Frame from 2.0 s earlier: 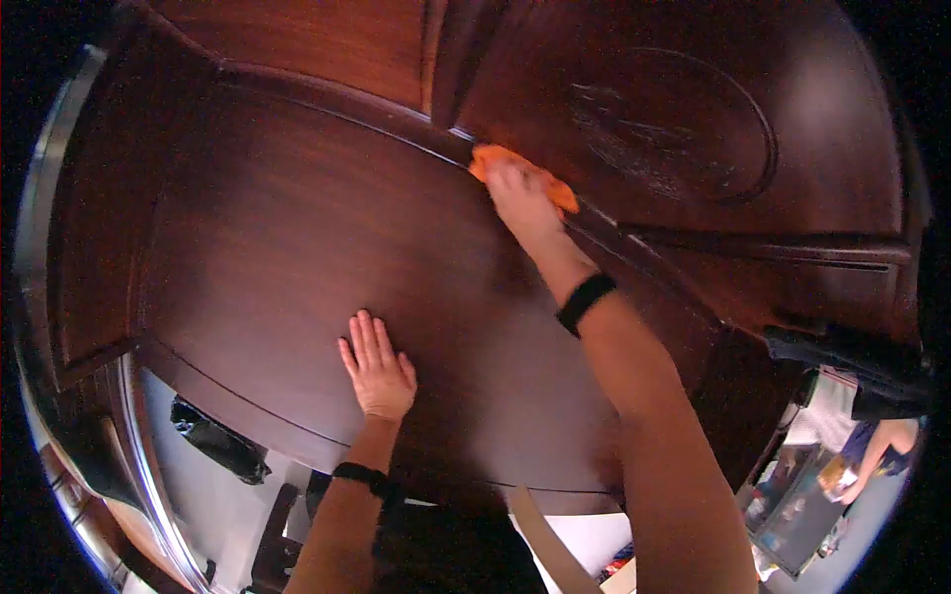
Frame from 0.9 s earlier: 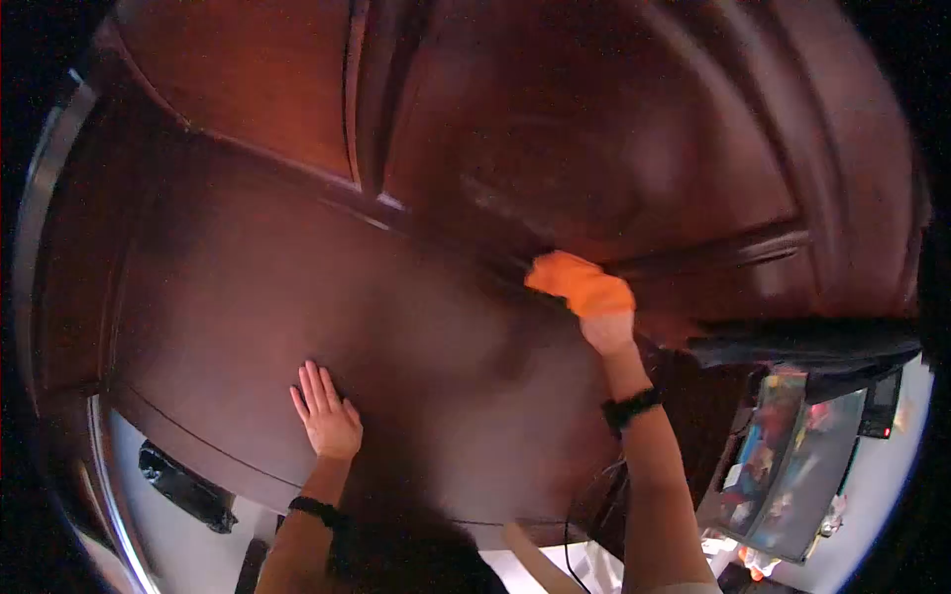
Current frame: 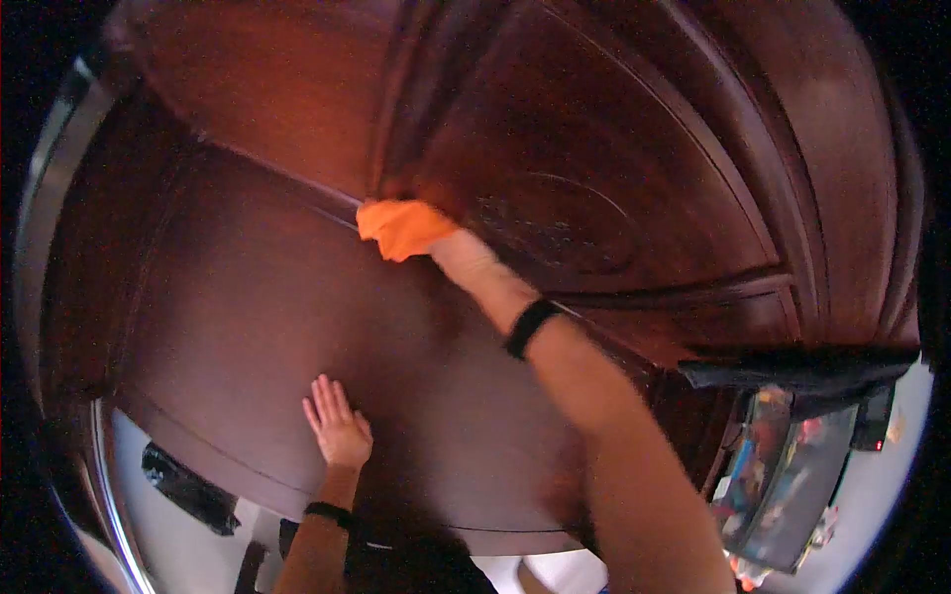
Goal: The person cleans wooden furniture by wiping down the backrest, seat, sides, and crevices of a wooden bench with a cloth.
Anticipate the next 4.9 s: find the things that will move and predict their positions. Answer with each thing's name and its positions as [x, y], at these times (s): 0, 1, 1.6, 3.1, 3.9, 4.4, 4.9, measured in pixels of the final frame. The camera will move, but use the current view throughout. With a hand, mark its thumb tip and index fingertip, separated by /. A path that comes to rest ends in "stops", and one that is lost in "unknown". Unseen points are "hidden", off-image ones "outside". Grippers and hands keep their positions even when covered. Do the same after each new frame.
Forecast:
orange cleaning cloth: [404, 227] [768, 288] [824, 394] [624, 370] [575, 565] [593, 517] [611, 478]
black garment: [805, 376] [805, 376] [880, 273] [800, 178] [618, 257] stops
left hand: [357, 410]/[333, 380] [881, 385]/[887, 400] unknown
right hand: [417, 225]/[402, 212] [759, 307]/[774, 272] [828, 380]/[827, 391] [621, 376]/[625, 377] [570, 558]/[573, 558] [589, 504]/[605, 511] [614, 476]/[626, 472]

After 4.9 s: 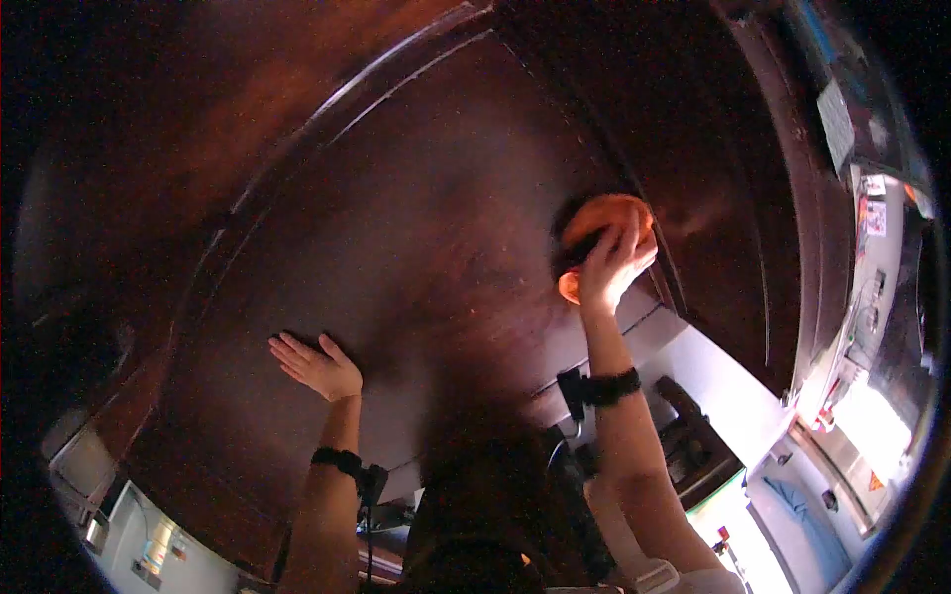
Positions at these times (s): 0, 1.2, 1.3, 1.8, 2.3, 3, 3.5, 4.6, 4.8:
orange cleaning cloth: [602, 235] [302, 198] [308, 220] [292, 191] [289, 215] [454, 148] [513, 248] [527, 429] [642, 368]
bin with black liner: [386, 515] [386, 515] [386, 515] [386, 515] [386, 515] [386, 515] [386, 515] [395, 505] [426, 504]
right hand: [605, 224]/[621, 202] [287, 208]/[275, 188] [291, 239]/[275, 223] [286, 187]/[270, 167] [285, 204]/[271, 182] [461, 157]/[462, 123] [552, 252]/[544, 227] [538, 462]/[539, 424] [655, 393]/[657, 343]

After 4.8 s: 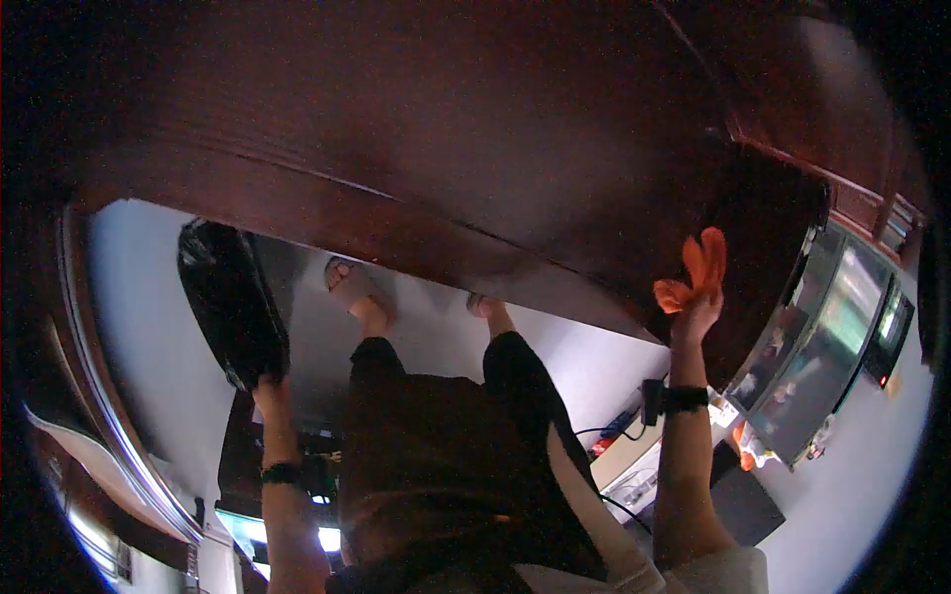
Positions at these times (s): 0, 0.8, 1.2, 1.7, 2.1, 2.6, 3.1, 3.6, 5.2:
orange cleaning cloth: [695, 272] [665, 204] [469, 154] [667, 246] [714, 147] outside [418, 142] [630, 173] [633, 55]
bin with black liner: [233, 304] [397, 323] [415, 327] [402, 338] [407, 343] [428, 329] [406, 337] [402, 330] [368, 317]
left hand: [281, 368]/[274, 361] [310, 309]/[309, 301] [331, 287]/[320, 282] [321, 296]/[317, 293] [333, 296]/[329, 295] [344, 301]/[337, 301] [317, 300]/[313, 295] [317, 308]/[312, 301] [298, 305]/[297, 285]
right hand: [707, 282]/[710, 264] [674, 202]/[689, 189] [475, 168]/[469, 146] [670, 251]/[670, 243] [705, 144]/[713, 148] outside [404, 177]/[406, 167] [629, 173]/[628, 165] [618, 45]/[628, 31]

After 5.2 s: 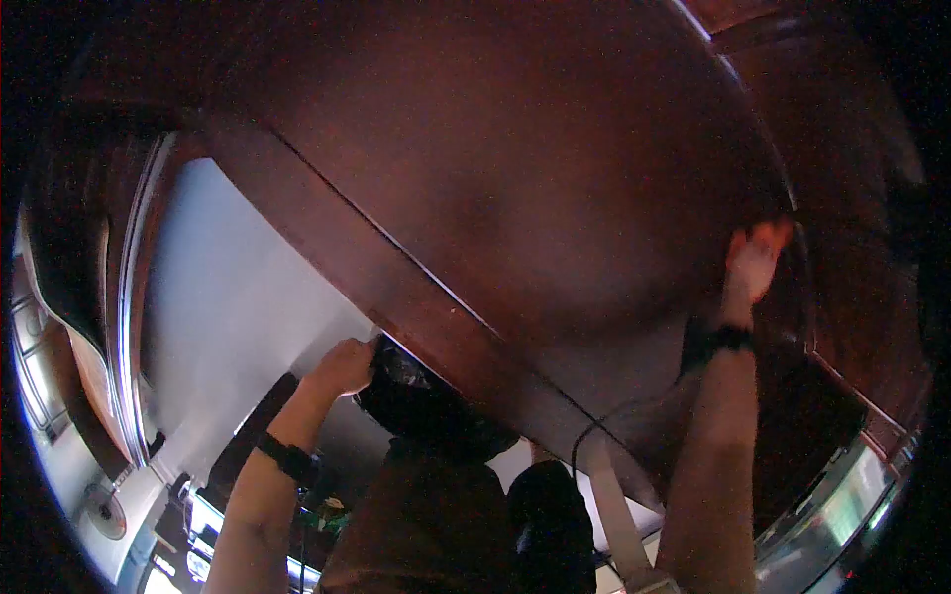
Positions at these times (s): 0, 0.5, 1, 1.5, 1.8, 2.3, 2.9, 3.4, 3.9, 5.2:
orange cleaning cloth: [762, 238] [435, 206] [459, 333] [644, 423] [768, 223] [798, 316] [691, 443] [752, 431] [823, 374] [746, 533]
bin with black liner: [431, 407] [432, 410] [435, 424] [450, 434] [476, 453] [457, 455] [475, 443] [474, 440] [471, 430] [451, 403]
left hand: [364, 363]/[370, 342] [367, 361]/[375, 344] [386, 383]/[384, 374] [413, 399]/[412, 387] [440, 416]/[434, 405] [442, 412]/[450, 389] [440, 414]/[447, 396] [443, 409]/[442, 398] [432, 407]/[437, 392] [424, 396]/[422, 380]
right hand: [752, 222]/[766, 211] [451, 242]/[427, 220] [444, 384]/[423, 362] [618, 432]/[621, 412] [751, 230]/[761, 202] [780, 341]/[789, 317] [689, 449]/[699, 434] [743, 461]/[754, 435] [813, 386]/[822, 366] [730, 537]/[750, 525]

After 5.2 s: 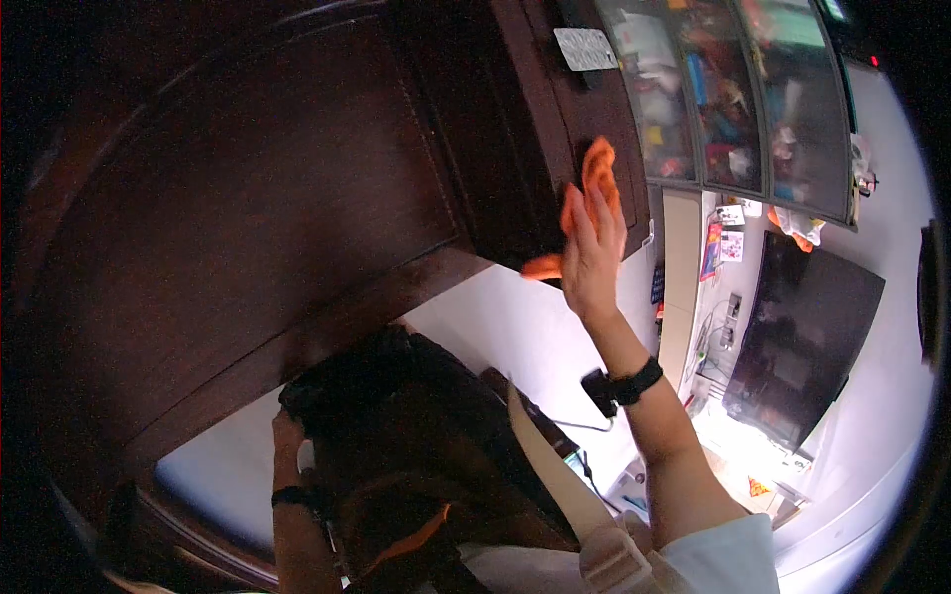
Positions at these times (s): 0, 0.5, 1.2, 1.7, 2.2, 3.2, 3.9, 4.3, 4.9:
orange cleaning cloth: [588, 200] [621, 228] [272, 391] [350, 484] [184, 534] [104, 462] [160, 539] [109, 486] hidden
bin with black liner: [346, 380] [337, 397] [315, 406] [281, 418] [237, 465] [224, 497] stops
left hand: [298, 412]/[290, 406] [290, 430]/[284, 419] [278, 438]/[274, 430] [288, 465]/[284, 459] [284, 474]/[286, 469] [250, 482]/[259, 474] [182, 531]/[169, 515] [110, 495]/[107, 479] unknown
right hand: [574, 229]/[573, 189] [618, 229]/[626, 205] [302, 416]/[268, 382] [384, 500]/[338, 485] [187, 534]/[177, 536] [103, 469]/[99, 473] [155, 535]/[154, 539] unknown

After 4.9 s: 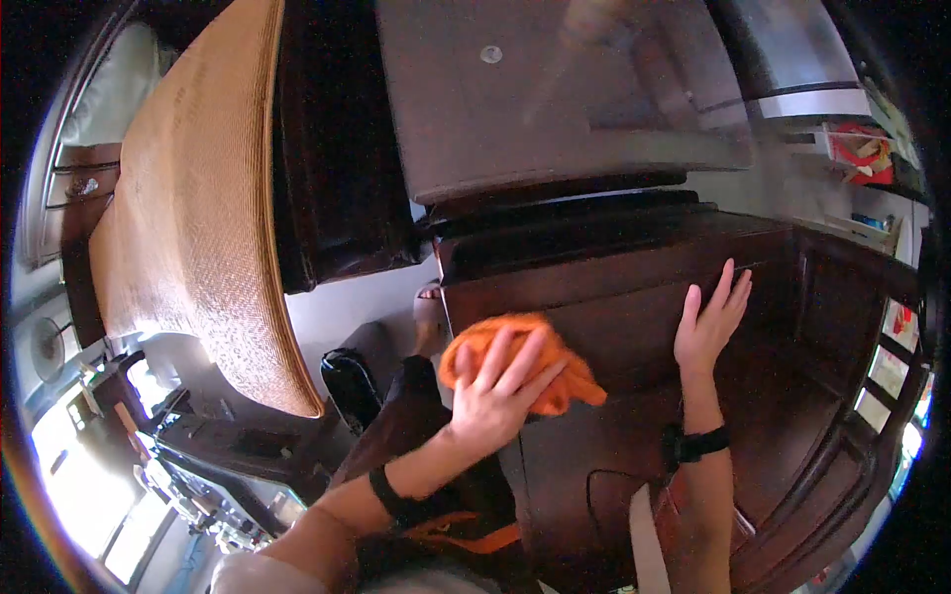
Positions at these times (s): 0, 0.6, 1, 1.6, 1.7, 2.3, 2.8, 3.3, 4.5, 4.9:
orange cleaning cloth: [520, 361] [474, 232] [487, 216] [594, 204] [639, 196] [663, 192] [690, 192] [652, 190] [425, 227] [459, 205]
left hand: [529, 381]/[557, 352] [473, 237]/[472, 243] [527, 223]/[511, 216] [615, 197]/[610, 197] [664, 201]/[652, 199] [694, 200]/[677, 210] [714, 203]/[696, 199] [676, 193]/[667, 181] [419, 212]/[435, 216] [490, 216]/[483, 216]

